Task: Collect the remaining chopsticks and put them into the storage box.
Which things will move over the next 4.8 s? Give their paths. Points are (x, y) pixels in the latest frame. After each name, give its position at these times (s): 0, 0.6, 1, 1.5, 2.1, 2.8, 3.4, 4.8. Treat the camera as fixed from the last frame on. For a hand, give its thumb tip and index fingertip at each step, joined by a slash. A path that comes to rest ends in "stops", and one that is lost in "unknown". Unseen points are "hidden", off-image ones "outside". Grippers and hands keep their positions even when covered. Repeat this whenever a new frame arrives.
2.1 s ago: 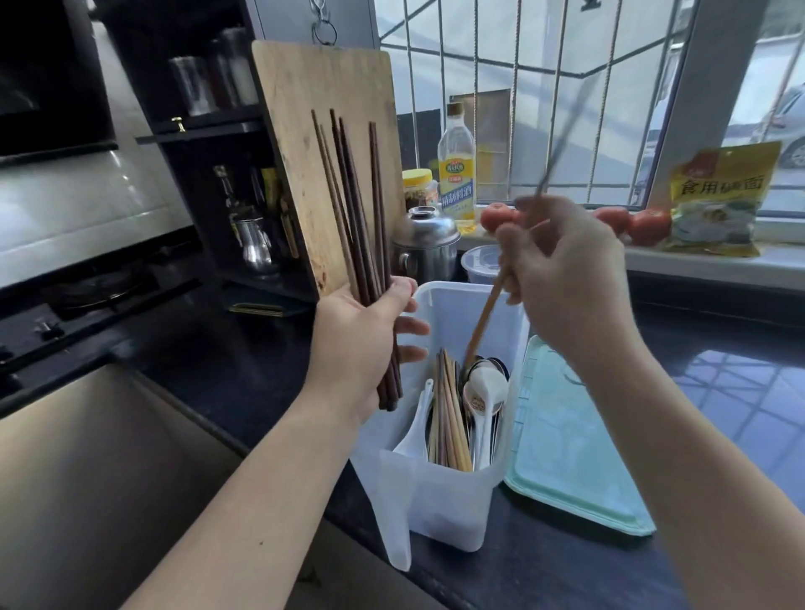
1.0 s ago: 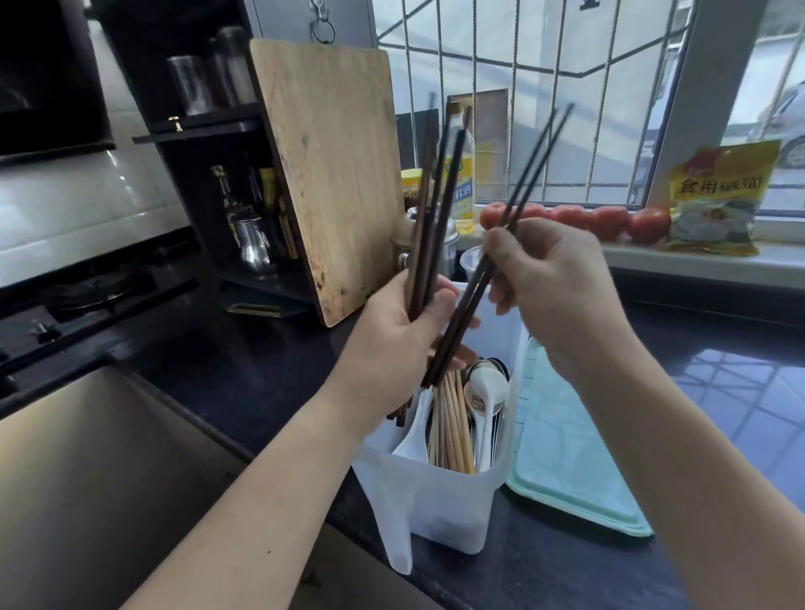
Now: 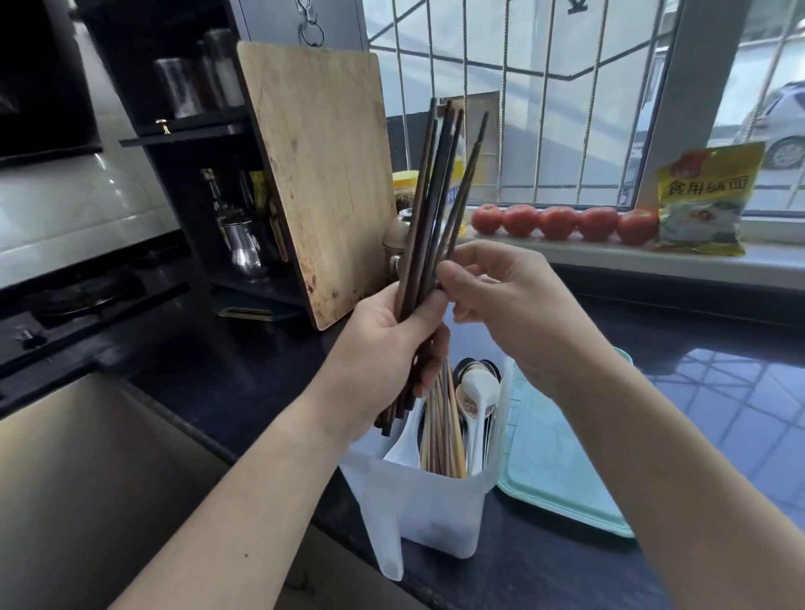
bunch of dark chopsticks: (418, 267) (357, 265) (365, 270) (412, 263) (375, 266) (360, 268) (360, 268) (413, 268)
dark wooden chopstick: (449, 245) (441, 336) hidden hidden hidden hidden hidden hidden
dark wooden chopstick: hidden hidden hidden (455, 269) (443, 352) hidden hidden hidden
left hand: (441, 291)/(449, 312) (384, 274)/(402, 278) (385, 277)/(406, 284) (440, 298)/(459, 310) (387, 283)/(403, 294) (377, 274)/(389, 285) (373, 273)/(387, 286) (425, 291)/(446, 307)
right hand: (436, 268)/(429, 271) (438, 320)/(425, 256) (431, 345)/(441, 356) (451, 271)/(451, 283) (447, 350)/(459, 355) (528, 219)/(512, 224) (436, 361)/(436, 359) (437, 257)/(424, 276)

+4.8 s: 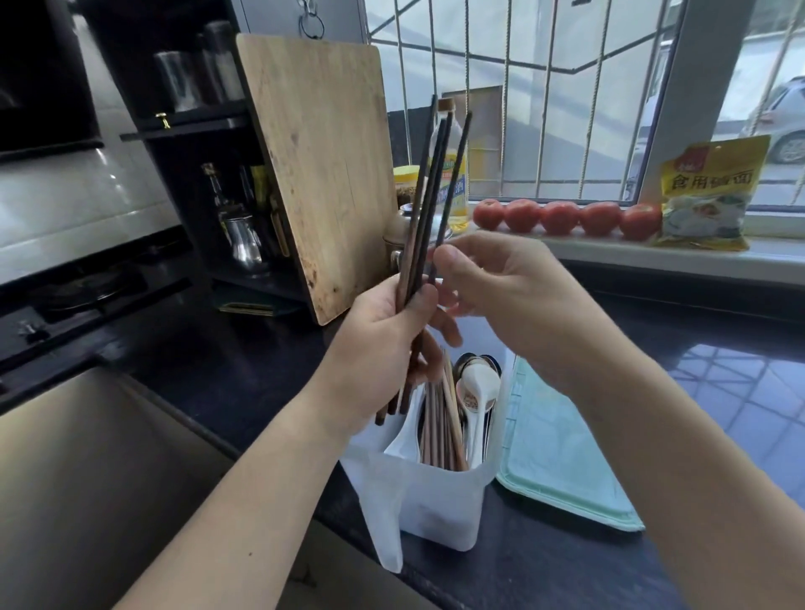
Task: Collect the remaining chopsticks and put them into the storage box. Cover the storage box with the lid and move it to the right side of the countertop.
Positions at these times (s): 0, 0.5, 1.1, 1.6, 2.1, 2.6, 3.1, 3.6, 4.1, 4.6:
bunch of dark chopsticks: (413, 262) (376, 263) (379, 270) (397, 279) (370, 269) (396, 268) (384, 263) (423, 260) (574, 391) (574, 391)
dark wooden chopstick: (438, 252) (456, 349) hidden hidden hidden hidden hidden hidden hidden hidden
dark wooden chopstick: hidden hidden hidden hidden hidden (529, 226) (445, 353) hidden hidden hidden
left hand: (424, 285)/(446, 302) (385, 259)/(413, 269) (386, 275)/(401, 281) (408, 278)/(430, 294) (375, 279)/(402, 272) (403, 275)/(430, 286) (384, 279)/(415, 285) (395, 252)/(418, 259) (375, 380)/(404, 366) (442, 367)/(456, 364)
right hand: (437, 250)/(423, 270) (446, 300)/(436, 263) (481, 283)/(459, 283) (523, 203)/(499, 229) (441, 325)/(443, 316) (538, 201)/(519, 213) (436, 325)/(432, 303) (430, 287)/(422, 216) (426, 345)/(447, 352) (676, 425)/(648, 433)

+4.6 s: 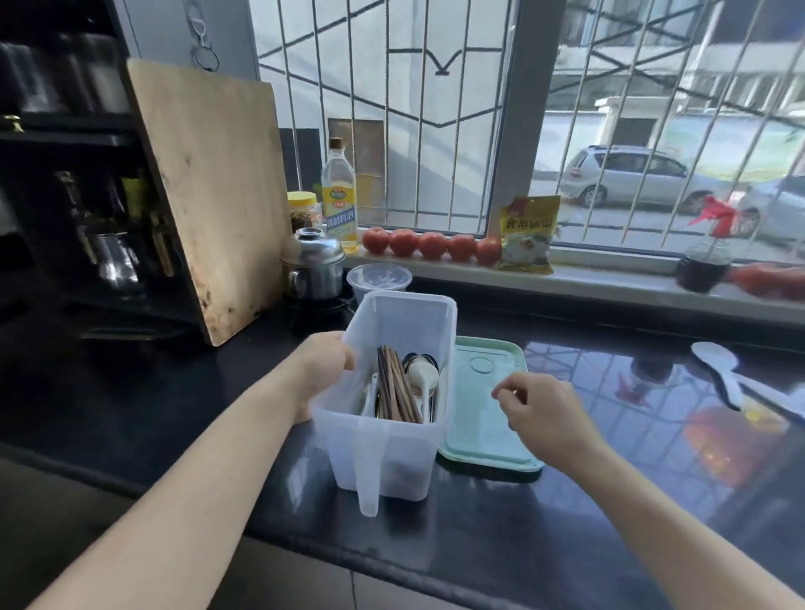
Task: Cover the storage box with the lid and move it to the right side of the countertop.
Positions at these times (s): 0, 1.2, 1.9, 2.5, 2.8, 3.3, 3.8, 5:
mint green lid: (488, 402) (488, 402) (488, 402) (488, 402) (488, 402) (488, 402) (553, 390) (450, 342)
white plastic spoon: (721, 369) (721, 369) (531, 301) (368, 293) (418, 321) (424, 339) (429, 356) hidden
white plastic spoon: (771, 396) (771, 351) (638, 344) (463, 328) (465, 361) (465, 361) (465, 361) hidden
left hand: (346, 368)/(357, 365) (572, 434)/(554, 430) (596, 330)/(634, 344) (338, 300)/(369, 279) (407, 328)/(412, 343) (443, 326)/(436, 344) (413, 351)/(421, 332) (403, 337)/(434, 315)
right hand: (508, 392)/(493, 401) (779, 388)/(786, 378) (597, 366)/(589, 393) (472, 322)/(447, 332) (519, 296)/(480, 310) (579, 379)/(576, 371) (623, 389)/(618, 392) (507, 322)/(492, 280)

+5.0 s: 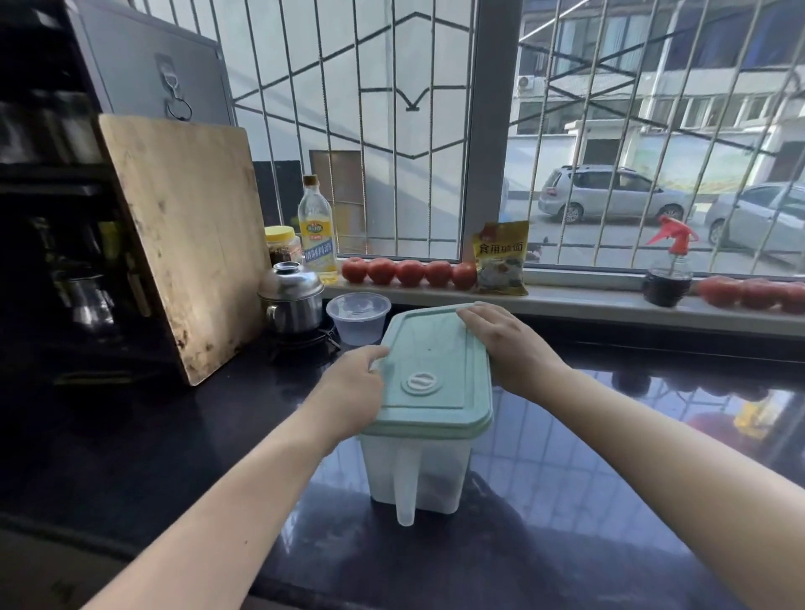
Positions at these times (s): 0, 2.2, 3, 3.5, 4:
translucent plastic storage box: (419, 434) (720, 459) outside outside outside
mint green lid: (430, 367) (725, 387) outside outside outside
left hand: (374, 370)/(403, 347) (708, 406)/(678, 371) outside outside outside
right hand: (478, 348)/(461, 308) (717, 371)/(719, 388) outside outside outside

